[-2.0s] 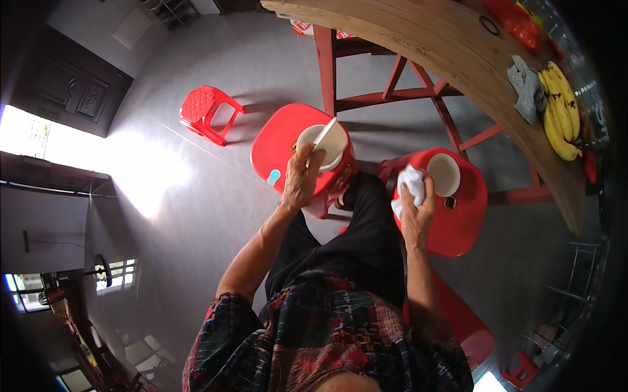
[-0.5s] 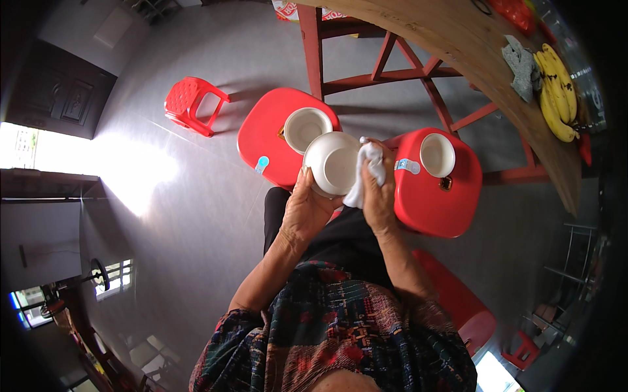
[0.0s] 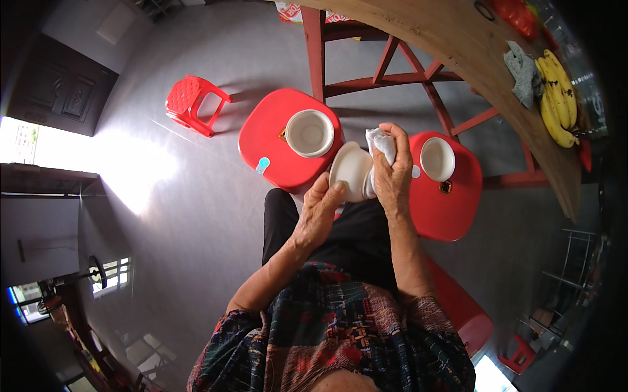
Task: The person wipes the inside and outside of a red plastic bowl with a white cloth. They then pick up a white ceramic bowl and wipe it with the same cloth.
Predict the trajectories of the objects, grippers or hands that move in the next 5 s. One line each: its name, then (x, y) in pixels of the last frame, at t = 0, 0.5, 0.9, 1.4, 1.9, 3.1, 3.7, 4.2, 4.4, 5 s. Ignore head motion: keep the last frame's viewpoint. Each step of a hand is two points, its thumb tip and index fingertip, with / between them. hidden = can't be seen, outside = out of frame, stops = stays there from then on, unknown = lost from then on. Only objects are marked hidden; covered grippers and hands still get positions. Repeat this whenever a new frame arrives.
white bowl: (351, 172) (347, 189) (357, 209) (343, 178) (336, 171) (341, 184) (356, 182) (347, 190) (347, 204) (341, 197)
white cloth: (380, 149) (353, 168) (351, 193) (370, 161) (348, 191) (348, 186) (387, 198) (341, 229) (365, 222) (341, 224)
left hand: (339, 181)/(349, 177) (339, 191)/(348, 190) (350, 213)/(360, 194) (333, 194)/(344, 165) (298, 172)/(326, 159) (331, 185)/(342, 171) (322, 176)/(331, 162) (324, 186)/(339, 170) (323, 185)/(349, 178) (320, 181)/(339, 176)
right hand: (380, 151)/(382, 128) (349, 169)/(348, 150) (351, 188)/(345, 173) (369, 154)/(363, 140) (344, 191)/(354, 168) (349, 186)/(350, 168) (377, 196)/(379, 182) (345, 236)/(339, 220) (373, 221)/(364, 211) (342, 235)/(331, 215)

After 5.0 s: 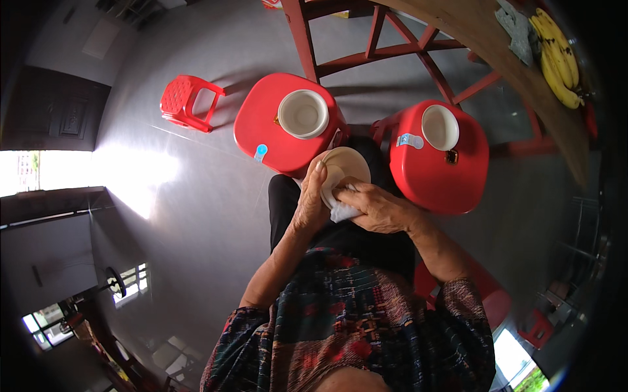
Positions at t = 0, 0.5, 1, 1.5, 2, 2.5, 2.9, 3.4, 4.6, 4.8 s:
white bowl: (341, 176) (335, 175) (334, 181) (334, 174) (351, 189) (334, 175) (323, 165) (324, 173) (333, 187) (331, 184)
white cloth: (344, 204) (333, 175) (336, 140) (342, 167) (359, 157) (355, 144) (340, 189) (325, 146) (325, 162) (328, 156)
left hand: (317, 162)/(338, 154) (310, 163)/(332, 153) (324, 166)/(331, 145) (353, 190)/(325, 146) (356, 212)/(328, 153) (319, 181)/(314, 151) (316, 180)/(300, 149) (311, 160)/(308, 145) (316, 176)/(319, 159) (316, 171)/(314, 159)
right hand: (346, 215)/(333, 196) (340, 191)/(337, 179) (336, 162)/(340, 149) (354, 181)/(346, 153) (353, 153)/(350, 149) (344, 156)/(347, 139) (332, 178)/(330, 171) (339, 147)/(338, 137) (335, 162)/(330, 150) (334, 160)/(331, 144)

